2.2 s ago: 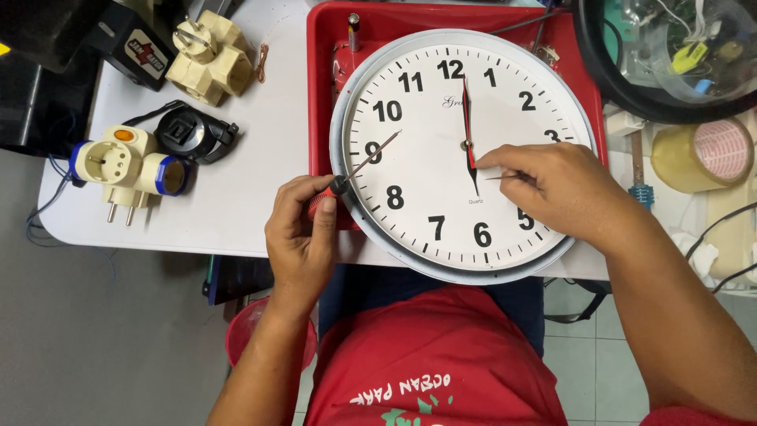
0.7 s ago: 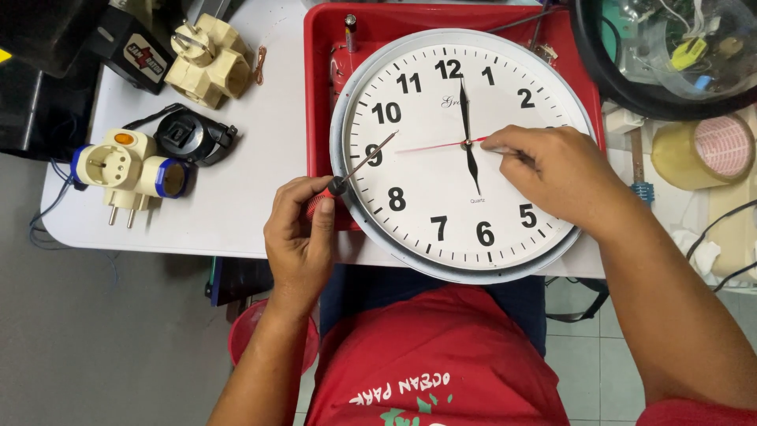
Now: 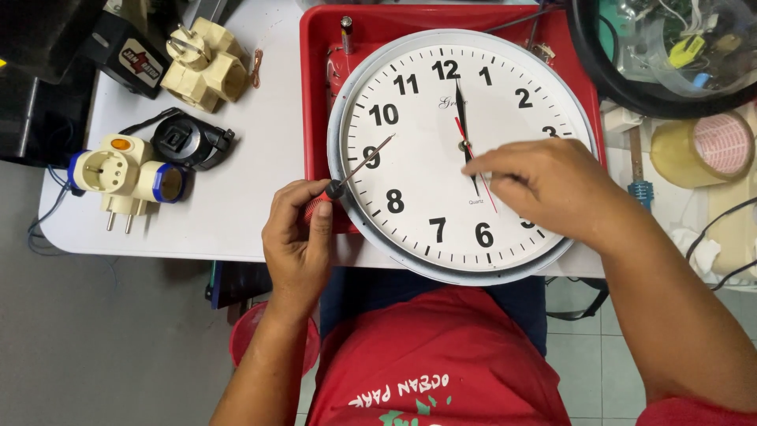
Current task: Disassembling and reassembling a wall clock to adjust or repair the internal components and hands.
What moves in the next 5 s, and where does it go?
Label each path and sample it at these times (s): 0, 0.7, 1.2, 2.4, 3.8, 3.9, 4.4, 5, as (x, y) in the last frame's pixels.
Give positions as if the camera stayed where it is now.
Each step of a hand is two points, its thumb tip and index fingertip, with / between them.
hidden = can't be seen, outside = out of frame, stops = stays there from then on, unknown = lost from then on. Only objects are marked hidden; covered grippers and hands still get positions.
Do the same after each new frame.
screwdriver with red and black handle: (338, 186) (339, 186) (342, 188) (342, 187) (390, 102) (394, 97) (400, 91) (400, 94)
thin screwdriver with red handle: (506, 176) (518, 139) (499, 108) (487, 91) (525, 113) (510, 92) (479, 83) (476, 96)
left hand: (325, 201)/(326, 188) (325, 202)/(329, 186) (326, 203)/(331, 186) (326, 203)/(331, 186) (376, 113)/(380, 96) (379, 109)/(384, 92) (384, 103)/(387, 89) (386, 104)/(387, 91)
right hand: (500, 172)/(471, 166) (534, 143)/(505, 130) (510, 114)/(471, 111) (493, 95)/(459, 69) (525, 114)/(527, 100) (528, 104)/(528, 96) (501, 90)/(493, 85) (493, 99)/(483, 96)

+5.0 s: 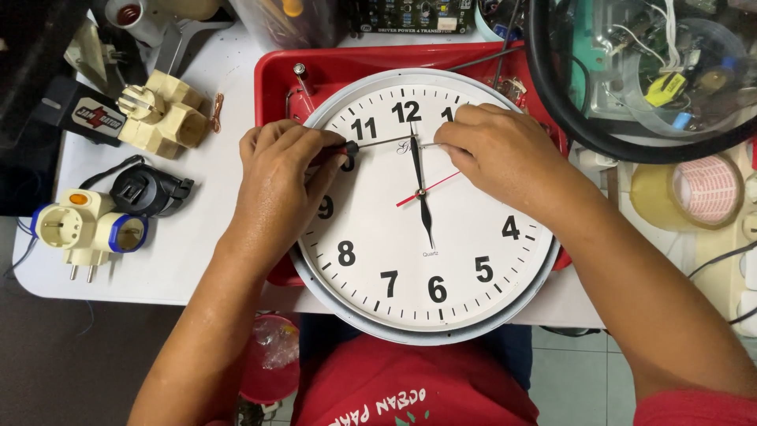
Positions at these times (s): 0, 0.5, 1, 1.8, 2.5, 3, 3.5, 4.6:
thin screwdriver with red handle: (435, 144) (431, 147) (430, 147) (432, 147) (430, 147) (430, 147) (431, 147) (450, 135)
right hand: (452, 148)/(443, 144) (449, 149)/(442, 145) (449, 147)/(443, 148) (451, 147)/(446, 151) (448, 149)/(447, 153) (447, 149)/(447, 154) (447, 148)/(449, 152) (461, 141)/(465, 144)

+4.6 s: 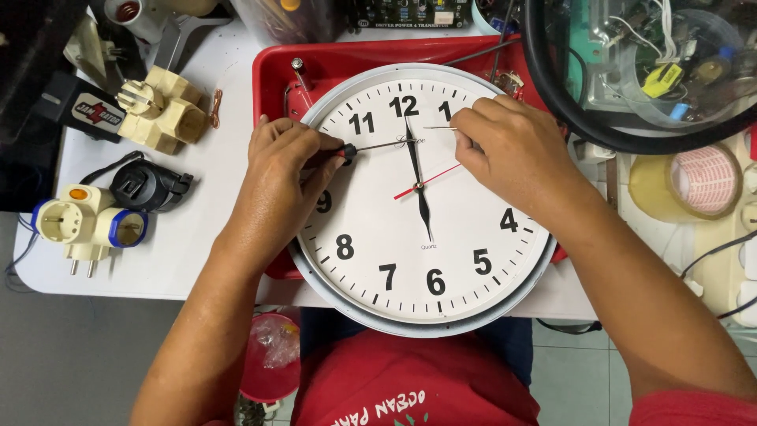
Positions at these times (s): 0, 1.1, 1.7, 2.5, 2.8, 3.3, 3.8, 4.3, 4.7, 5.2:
screwdriver with red and black handle: (351, 150) (308, 138) (248, 169) (243, 176) stops
thin screwdriver with red handle: (447, 128) (478, 171) (476, 234) (528, 189) (515, 183) (527, 155) (490, 153) (466, 129) (466, 140) (479, 133)
left hand: (335, 161)/(336, 147) (296, 152)/(294, 142) (239, 189)/(238, 175) (236, 195)/(236, 180) stops
right hand: (459, 134)/(463, 137) (484, 164)/(473, 154) (488, 228)/(462, 226) (521, 212)/(495, 234) (501, 208)/(479, 238) (488, 191)/(493, 218) (470, 182)/(456, 212) (434, 161)/(433, 180) (436, 160)/(446, 174) (442, 153)/(454, 172)

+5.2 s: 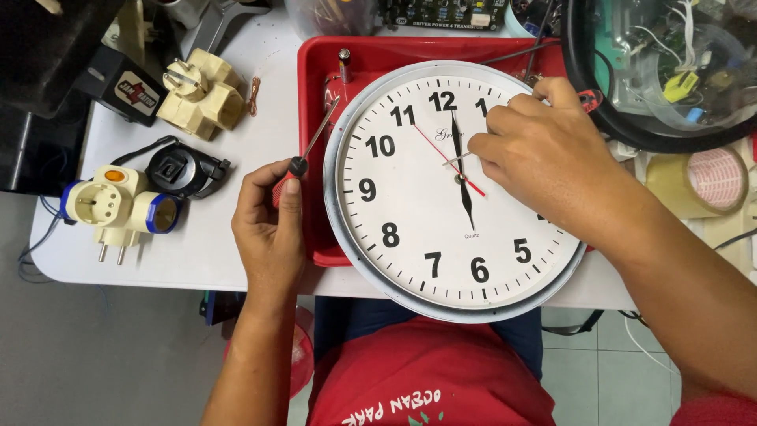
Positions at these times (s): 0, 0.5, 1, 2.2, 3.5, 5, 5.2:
round white wall clock: (458, 189) (458, 189) (458, 189) (458, 189) (510, 234) (476, 232) (472, 225)
screwdriver with red and black handle: (299, 163) (299, 164) (300, 165) (256, 226) (327, 304) (309, 307) (306, 291)
thin screwdriver with red handle: (526, 124) (522, 118) (529, 113) (544, 349) hidden hidden hidden
left hand: (290, 181)/(290, 165) (290, 182)/(290, 166) (290, 182)/(290, 167) (272, 239)/(288, 256) (393, 315)/(362, 318) (361, 312)/(336, 332) (361, 295)/(329, 321)
right hand: (488, 143)/(498, 162) (498, 131)/(489, 160) (513, 122)/(505, 158) (480, 333)/(497, 311) (621, 264)/(663, 239) (601, 264)/(615, 224) (632, 257)/(605, 220)

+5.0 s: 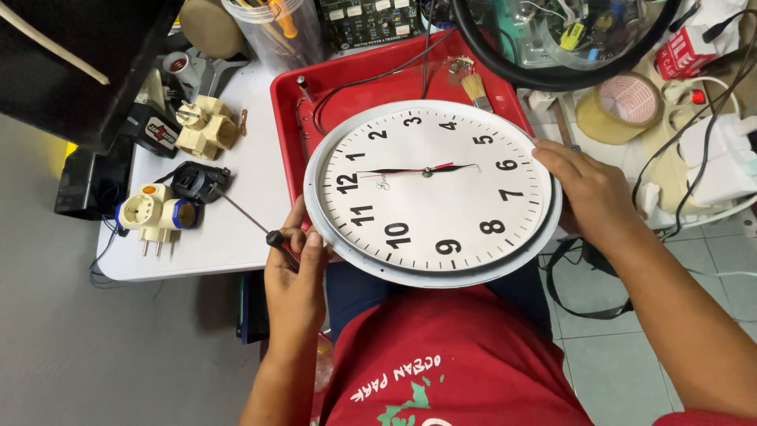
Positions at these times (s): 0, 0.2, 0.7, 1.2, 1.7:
round white wall clock: (432, 191) (429, 188) (419, 181) (419, 185) (421, 188)
thin screwdriver with red handle: hidden hidden (593, 180) (461, 167) (452, 160)
left hand: (312, 237)/(299, 260) (319, 233)/(297, 257) (314, 235)/(295, 250) (316, 240)/(307, 249) (295, 227)/(292, 221)
right hand: (546, 196)/(536, 152) (571, 182)/(532, 153) (565, 170)/(546, 144) (448, 162)/(443, 156) (457, 149)/(452, 164)

